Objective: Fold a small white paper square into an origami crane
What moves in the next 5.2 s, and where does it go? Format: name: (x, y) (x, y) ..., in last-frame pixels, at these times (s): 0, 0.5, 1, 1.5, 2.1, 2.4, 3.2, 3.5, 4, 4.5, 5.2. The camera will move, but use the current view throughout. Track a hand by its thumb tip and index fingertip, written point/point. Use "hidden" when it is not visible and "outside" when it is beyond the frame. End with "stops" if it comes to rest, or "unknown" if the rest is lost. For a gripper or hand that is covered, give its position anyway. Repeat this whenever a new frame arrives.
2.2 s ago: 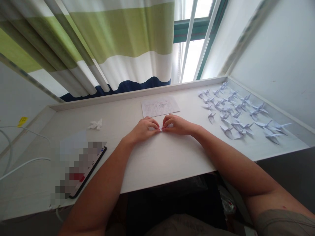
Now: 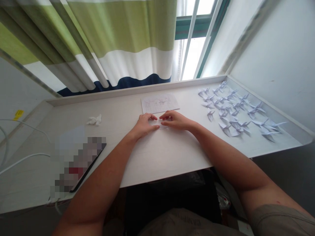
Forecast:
left hand: (159, 126)/(157, 121) (158, 111)/(155, 115) (165, 120)/(162, 120) (165, 119)/(163, 121) (166, 120)/(163, 123) (164, 119)/(161, 121) (159, 129)/(159, 128) (159, 127)/(160, 129) stops
right hand: (161, 124)/(159, 121) (162, 113)/(165, 115) (160, 116)/(162, 119) (159, 114)/(161, 118) (160, 115)/(162, 119) (163, 111)/(165, 118) (164, 121)/(162, 122) (163, 127)/(162, 129) (163, 125)/(162, 128) stops

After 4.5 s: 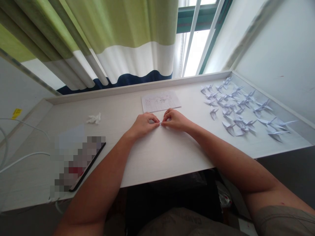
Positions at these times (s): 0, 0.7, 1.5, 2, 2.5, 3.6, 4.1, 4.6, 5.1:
right hand: (163, 124)/(163, 125) (164, 123)/(164, 125) (167, 122)/(166, 119) (167, 124)/(161, 121) (162, 122)/(160, 121) (162, 125)/(161, 126) (162, 123)/(163, 125) (162, 122)/(163, 124) (162, 122)/(163, 120)

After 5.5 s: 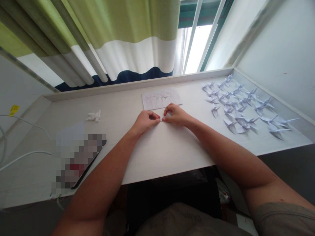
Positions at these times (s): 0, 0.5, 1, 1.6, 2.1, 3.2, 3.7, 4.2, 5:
right hand: (162, 120)/(164, 117) (167, 122)/(163, 122) (171, 120)/(165, 125) (164, 118)/(162, 118) (166, 120)/(162, 117) (166, 121)/(160, 121) (166, 122)/(158, 118) (165, 116)/(162, 114) (165, 115)/(164, 117)

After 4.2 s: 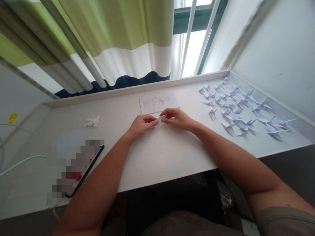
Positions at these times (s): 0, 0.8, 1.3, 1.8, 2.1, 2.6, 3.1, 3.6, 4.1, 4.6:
left hand: (161, 122)/(159, 124) (163, 122)/(160, 124) (163, 122)/(160, 124) (157, 124)/(161, 126) (160, 128)/(161, 127) (162, 128)/(162, 131) (160, 125)/(161, 128) stops
right hand: (162, 120)/(160, 118) (162, 119)/(161, 121) (161, 119)/(162, 123) (163, 122)/(163, 123) (162, 127)/(160, 127) (162, 128)/(162, 130) (164, 125)/(163, 128) stops

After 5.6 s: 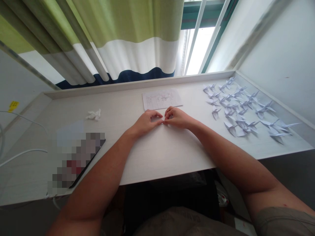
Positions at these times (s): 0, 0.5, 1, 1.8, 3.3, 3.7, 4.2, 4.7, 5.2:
partly folded white paper crane: (163, 119) (165, 119) (165, 119) (163, 110) (163, 114) (163, 112) (162, 113) (164, 114) (164, 116)
left hand: (162, 121)/(162, 118) (162, 122)/(162, 124) (162, 122)/(161, 124) (166, 113)/(160, 110) (167, 114)/(167, 114) (168, 113)/(167, 114) (167, 110)/(166, 114) (170, 117)/(169, 117) (171, 116)/(169, 118)
right hand: (165, 123)/(167, 124) (168, 123)/(164, 118) (170, 118)/(165, 117) (164, 106)/(166, 115) (168, 111)/(164, 109) (167, 112)/(165, 115) (165, 114)/(164, 114) (167, 114)/(167, 116) (166, 116)/(168, 114)

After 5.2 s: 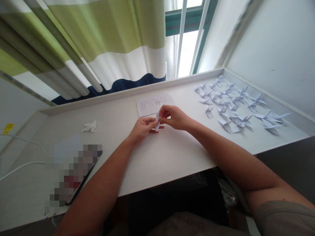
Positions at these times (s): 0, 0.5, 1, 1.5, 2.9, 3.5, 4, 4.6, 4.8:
partly folded white paper crane: (157, 121) (154, 117) (155, 116) (154, 117) (155, 118) (154, 113) stops
left hand: (163, 121)/(163, 122) (161, 119)/(158, 121) (162, 119)/(158, 119) (161, 119)/(158, 120) (160, 117)/(158, 120) (156, 115)/(153, 115) (157, 115)/(155, 115) (155, 116)/(155, 117) (155, 117)/(155, 118)
right hand: (160, 120)/(161, 118) (154, 118)/(159, 120) (155, 116)/(157, 118) (158, 106)/(159, 117) (154, 115)/(157, 121) (153, 116)/(155, 116) (155, 114)/(156, 115) (156, 115)/(154, 118) (155, 116)/(154, 119)

